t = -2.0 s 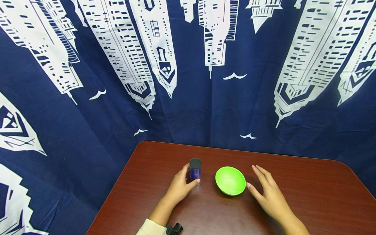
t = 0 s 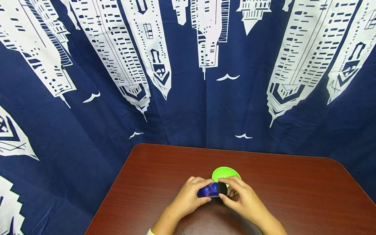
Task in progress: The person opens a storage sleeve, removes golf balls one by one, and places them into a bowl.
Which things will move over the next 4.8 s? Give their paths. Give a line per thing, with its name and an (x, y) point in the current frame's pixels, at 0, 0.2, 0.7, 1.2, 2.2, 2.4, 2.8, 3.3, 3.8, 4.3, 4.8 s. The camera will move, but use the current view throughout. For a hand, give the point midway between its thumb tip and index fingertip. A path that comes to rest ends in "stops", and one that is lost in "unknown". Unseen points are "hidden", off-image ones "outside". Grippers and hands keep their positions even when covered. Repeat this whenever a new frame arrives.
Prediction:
clear plastic storage tube: (209, 191) (208, 192) (209, 192) (209, 191) (201, 180) (202, 179) (199, 178) stops
black tube cap: (223, 189) (222, 191) (223, 190) (224, 190) (240, 177) (246, 177) (253, 178) (253, 186) (253, 188) stops
blue golf ball: (214, 189) (214, 191) (214, 191) (214, 191) (205, 175) (204, 174) (201, 173) stops
blue golf ball: (206, 191) (206, 193) (207, 192) (205, 191) (200, 181) (199, 181) (197, 179) stops
blue golf ball: (200, 193) (200, 194) (201, 194) (199, 193) (195, 186) (195, 185) (193, 184) stops
left hand: (216, 190) (217, 191) (217, 192) (216, 191) (208, 178) (207, 178) (205, 175) (203, 175) stops
right hand: (223, 189) (223, 191) (224, 191) (226, 190) (242, 177) (247, 176) (255, 177) (255, 186) (254, 188) (254, 186) (255, 178)

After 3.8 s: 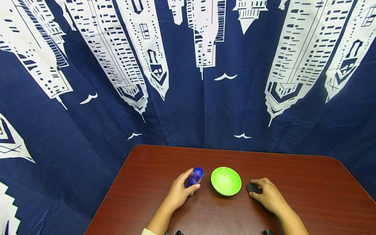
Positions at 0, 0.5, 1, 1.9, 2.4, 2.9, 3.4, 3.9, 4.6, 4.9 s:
clear plastic storage tube: (195, 179) (195, 179) (195, 179) (195, 176) (201, 177) (204, 179) stops
blue golf ball: (198, 174) (199, 174) (198, 173) (200, 172) (207, 175) (211, 179) (212, 182) (213, 182) (219, 184) (220, 184)
blue golf ball: (194, 180) (194, 180) (194, 179) (193, 177) (197, 177) (201, 180) (202, 181) (203, 181) (207, 181) (207, 181)
blue golf ball: (190, 185) (190, 185) (190, 185) (188, 182) (192, 180) hidden hidden hidden (195, 175) (195, 175)
left hand: (201, 176) (202, 176) (201, 177) (202, 174) (206, 177) (210, 179) stops
right hand: (254, 188) (253, 186) (254, 178) (244, 173) (236, 176) (227, 181) (224, 183) stops

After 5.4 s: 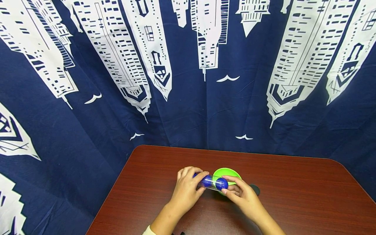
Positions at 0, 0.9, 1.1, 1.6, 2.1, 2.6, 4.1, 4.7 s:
clear plastic storage tube: (207, 181) (202, 179) (202, 177) (201, 174) (201, 173) (201, 173) (202, 174) (203, 176)
blue golf ball: (207, 181) (200, 179) (199, 178) (197, 175) (197, 175) (197, 175) (198, 176) (200, 177)
blue golf ball: (196, 176) (194, 180) stops
left hand: (212, 181) (208, 179) (208, 178) (205, 174) (205, 173) (205, 173) (206, 174) (208, 177)
right hand: (226, 184) (229, 179) (230, 178) (228, 179) (226, 182) (225, 183) (230, 177) (231, 175)

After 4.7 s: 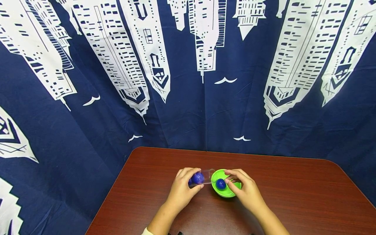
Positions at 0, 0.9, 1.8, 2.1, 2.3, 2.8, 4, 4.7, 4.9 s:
blue golf ball: (199, 178) (200, 179) (200, 180) (200, 180) (203, 180) (216, 183) (218, 184) (219, 183) (221, 183)
blue golf ball: (192, 181) hidden (192, 176) (192, 176) (193, 176) (203, 180) (206, 181) (192, 177) (191, 176)
right hand: (229, 176) (224, 182) (223, 183) (222, 184) (223, 184) (223, 184) stops

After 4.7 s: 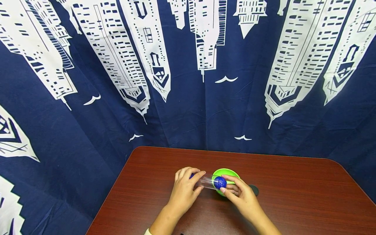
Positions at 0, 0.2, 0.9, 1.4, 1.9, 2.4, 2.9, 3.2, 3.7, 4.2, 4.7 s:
blue golf ball: (220, 183) (221, 182) (227, 180) (230, 180) (231, 182) (232, 185) stops
right hand: (226, 183) (226, 182) (232, 180) (233, 181) (234, 183) (235, 186) (233, 186) (233, 185) (232, 185) (230, 180) (228, 179)

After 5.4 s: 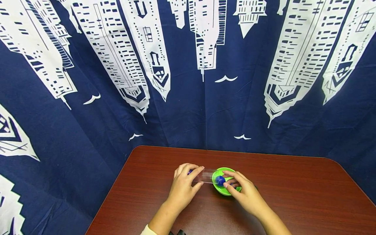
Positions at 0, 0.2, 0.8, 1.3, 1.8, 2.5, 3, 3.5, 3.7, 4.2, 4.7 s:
blue golf ball: (192, 172) (192, 172) (192, 173) (193, 174) (194, 174) (209, 179) (216, 181) (219, 182) stops

